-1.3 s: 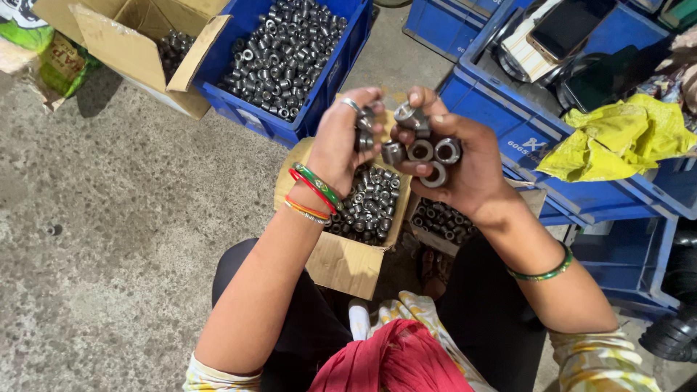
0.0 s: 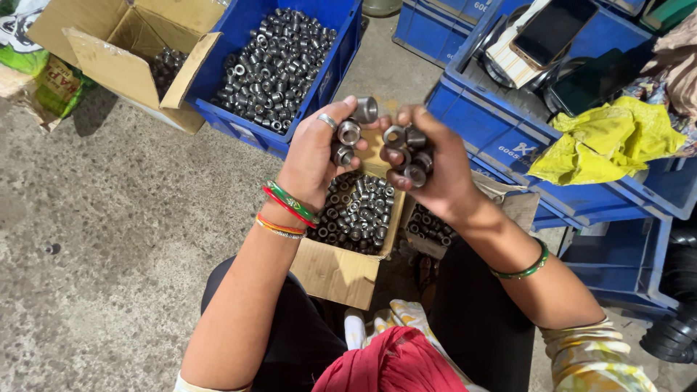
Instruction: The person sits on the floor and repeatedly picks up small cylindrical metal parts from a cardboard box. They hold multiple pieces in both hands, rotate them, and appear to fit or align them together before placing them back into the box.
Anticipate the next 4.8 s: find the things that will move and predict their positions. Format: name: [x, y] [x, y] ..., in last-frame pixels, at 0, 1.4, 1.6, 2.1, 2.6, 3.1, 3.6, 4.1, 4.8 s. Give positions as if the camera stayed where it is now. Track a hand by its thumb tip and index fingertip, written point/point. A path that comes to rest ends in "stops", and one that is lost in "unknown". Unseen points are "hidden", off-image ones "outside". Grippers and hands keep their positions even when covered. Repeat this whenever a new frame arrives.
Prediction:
handful of cylindrical metal parts: [346, 143] [343, 143] [344, 141] [346, 136] [348, 141] [345, 134] [347, 137] [353, 156] [347, 135]
handful of cylindrical metal parts: [408, 152] [413, 167] [413, 165] [415, 159] [418, 169] [421, 152] [416, 164] [422, 149] [416, 169]
small steel bushing: [366, 110] [388, 123] [388, 124] [391, 124] [394, 125] [392, 123] [394, 121] [388, 120] [392, 125]
left hand: [347, 102]/[367, 115] [382, 138]/[374, 135] [381, 137]/[375, 137] [383, 135]/[377, 137] [388, 151]/[376, 140] [381, 133]/[377, 134] [386, 145]/[376, 130] [366, 124]/[376, 126] [385, 150]/[378, 121]
right hand: [420, 108]/[404, 127] [399, 136]/[393, 130] [401, 135]/[393, 127] [401, 138]/[395, 127] [409, 134]/[397, 129] [403, 140]/[396, 132] [407, 130]/[396, 128] [398, 136]/[390, 127] [406, 131]/[394, 131]

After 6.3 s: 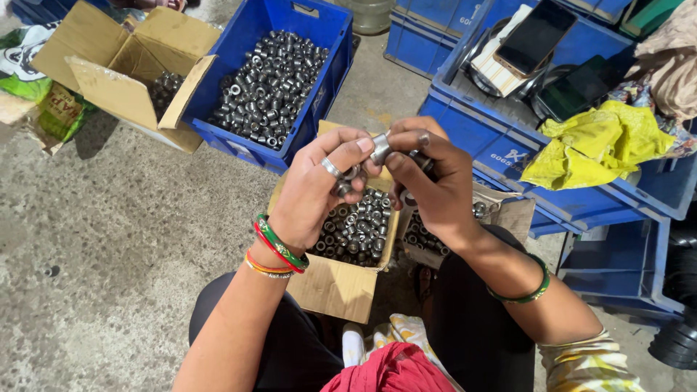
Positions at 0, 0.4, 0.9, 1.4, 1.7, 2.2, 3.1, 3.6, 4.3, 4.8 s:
handful of cylindrical metal parts: [346, 180] [342, 149] [350, 175] [341, 154] [347, 175] [346, 154] [346, 155] [357, 172] [352, 173] [351, 174]
handful of cylindrical metal parts: [416, 172] [413, 170] [411, 173] [411, 179] [411, 177] [419, 178] [423, 174] [426, 168] [426, 166] [434, 167]
small steel bushing: [380, 149] [379, 138] [380, 138] [384, 139] [381, 139] [389, 137] [390, 136] [393, 132] [379, 132] hidden
left hand: [360, 145]/[373, 149] [371, 150]/[370, 127] [363, 140]/[376, 129] [384, 166]/[378, 128] [364, 142]/[378, 122] [386, 160]/[383, 125] [390, 160]/[384, 119] [368, 128]/[390, 133] [366, 140]/[380, 114] [367, 140]/[368, 128]
right hand: [394, 157]/[384, 150] [394, 147]/[382, 146] [394, 142]/[379, 145] [404, 139]/[388, 152] [400, 140]/[382, 147] [408, 142]/[393, 145] [409, 141]/[394, 143] [412, 140]/[399, 140] [413, 138]/[402, 127] [444, 123]/[419, 108]

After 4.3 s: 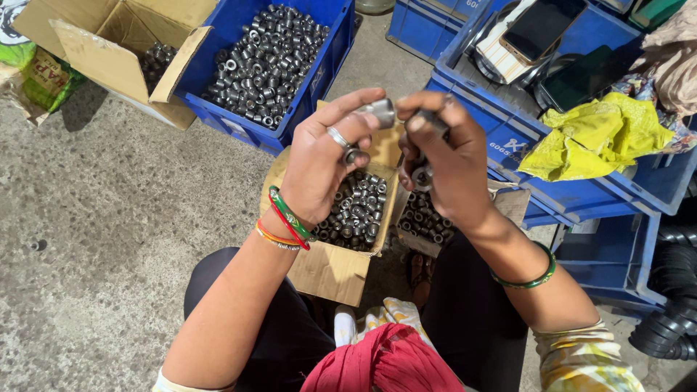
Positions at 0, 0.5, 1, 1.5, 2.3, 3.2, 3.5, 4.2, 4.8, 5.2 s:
handful of cylindrical metal parts: [351, 155] [349, 156] [358, 148] [360, 158] [348, 136] [364, 155] [364, 160] [363, 158] [356, 133] [355, 132]
handful of cylindrical metal parts: [426, 150] [434, 152] [425, 163] [441, 138] [426, 136] [437, 130] [433, 132] [438, 129] stops
small steel bushing: hidden [416, 122] [405, 129] [382, 120] [385, 121] [402, 112] [395, 118] [400, 115] [405, 118] [406, 116]
left hand: [366, 121]/[382, 95] [367, 121]/[368, 109] [392, 144]/[398, 108] [371, 118]/[380, 112] [373, 126]/[376, 108] [372, 112]/[387, 114] [379, 121]/[387, 113] [373, 115]/[384, 115] [398, 139]/[390, 112] [392, 131]/[391, 108]
right hand: [414, 121]/[404, 109] [447, 106]/[422, 90] [427, 123]/[411, 89] [425, 127]/[418, 110] [403, 126]/[399, 105] [418, 121]/[418, 103] [411, 128]/[413, 108] [418, 127]/[418, 105] [424, 130]/[418, 109] [423, 127]/[418, 100]

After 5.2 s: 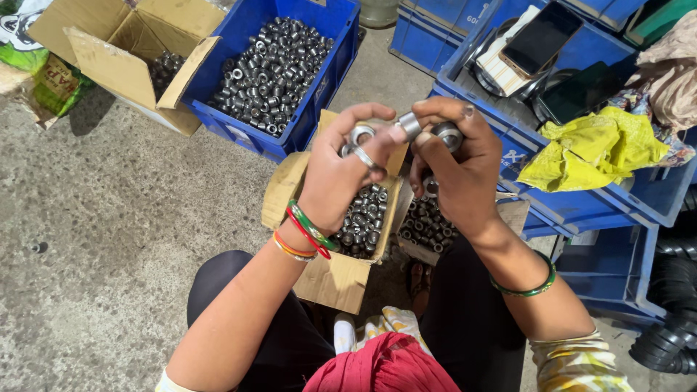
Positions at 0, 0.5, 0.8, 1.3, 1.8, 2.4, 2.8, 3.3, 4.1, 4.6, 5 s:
handful of cylindrical metal parts: [358, 139] [359, 142] [359, 146] [368, 161] [360, 146] [370, 162] [353, 141] [352, 145] [358, 167] [347, 147] [353, 171]
handful of cylindrical metal parts: [444, 142] [445, 146] [441, 149] [446, 145] [442, 144] [438, 141] [427, 152] [421, 149] [436, 147] [430, 168] [439, 160]
small steel bushing: [408, 125] [406, 130] [407, 132] [407, 130] [406, 130] [397, 127] [375, 135] hidden hidden hidden hidden
small steel bushing: hidden hidden hidden hidden hidden hidden hidden [402, 134] [392, 124] [391, 129] [389, 138]
left hand: [395, 139]/[394, 117] [397, 148]/[394, 122] [402, 161]/[393, 127] [390, 134]/[404, 123] [399, 158]/[394, 123] [379, 125]/[398, 120] [338, 103]/[360, 103] [390, 142]/[388, 134] [370, 126]/[387, 135] [387, 150]/[385, 140] [376, 137]/[389, 147]
right hand: [425, 136]/[421, 110] [424, 142]/[418, 117] [425, 139]/[419, 112] [426, 141]/[420, 115] [424, 138]/[418, 111] [419, 137]/[416, 108] [439, 106]/[416, 97] [387, 142]/[417, 90] [405, 132]/[411, 121] [405, 133]/[402, 134] [402, 150]/[407, 141]

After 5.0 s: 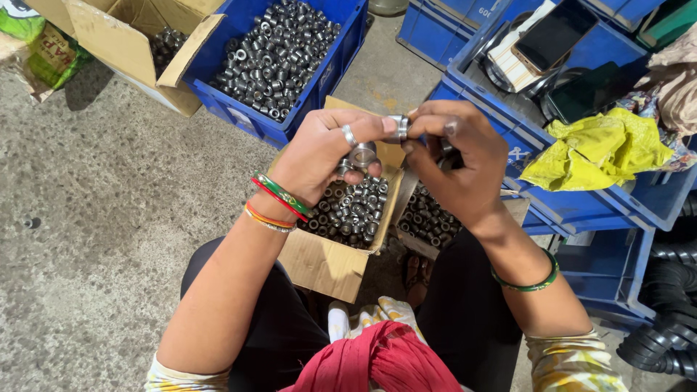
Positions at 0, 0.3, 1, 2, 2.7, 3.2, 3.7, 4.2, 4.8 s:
handful of cylindrical metal parts: [358, 159] [356, 145] [353, 137] [354, 137] [352, 134] [353, 131] [358, 138] [357, 136] [363, 141]
handful of cylindrical metal parts: [446, 152] [448, 144] [453, 141] [441, 170] [440, 164] [451, 138] [445, 137] [442, 158] [439, 173]
small steel bushing: [397, 127] [402, 121] [406, 121] [407, 119] [406, 114] [407, 115] [408, 117] stops
left hand: [384, 126]/[397, 137] [392, 129]/[399, 130] [394, 136]/[397, 135] [396, 138]/[396, 130] [402, 132]/[396, 117] [395, 128]/[399, 127] [401, 139]/[395, 119] [393, 144]/[394, 122] [398, 145]/[399, 121]
right hand: [410, 141]/[415, 131] [410, 132]/[414, 123] [419, 125]/[418, 124] stops

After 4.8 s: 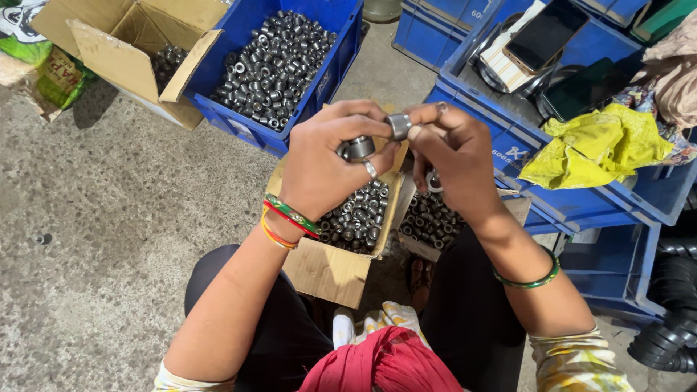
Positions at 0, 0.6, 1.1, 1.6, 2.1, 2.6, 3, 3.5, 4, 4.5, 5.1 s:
handful of cylindrical metal parts: [357, 148] [350, 150] [353, 145] [356, 166] [353, 156] [358, 156] [352, 145] [348, 145] [355, 141] [365, 168] [363, 158]
handful of cylindrical metal parts: [435, 176] [439, 144] [438, 153] [443, 146] [445, 150] [436, 169] [447, 146] [448, 151] [437, 180] [451, 157] [438, 180]
left hand: [392, 150]/[391, 127] [386, 138]/[389, 140] [395, 146]/[389, 127] [381, 134]/[390, 145] [386, 143]/[394, 143] [392, 157]/[389, 135] [398, 145]/[396, 135] [395, 144]/[394, 144] [390, 163]/[391, 147] [388, 135]/[396, 148] [399, 161]/[383, 144]
right hand: [416, 128]/[402, 128] [409, 137]/[407, 133] [416, 134]/[409, 131] [414, 135]/[412, 127] [417, 141]/[416, 135] [422, 136]/[415, 133] [421, 137]/[416, 135] [413, 139]/[413, 133] [422, 136]/[409, 138] [414, 146]/[416, 138] [421, 132]/[410, 141]

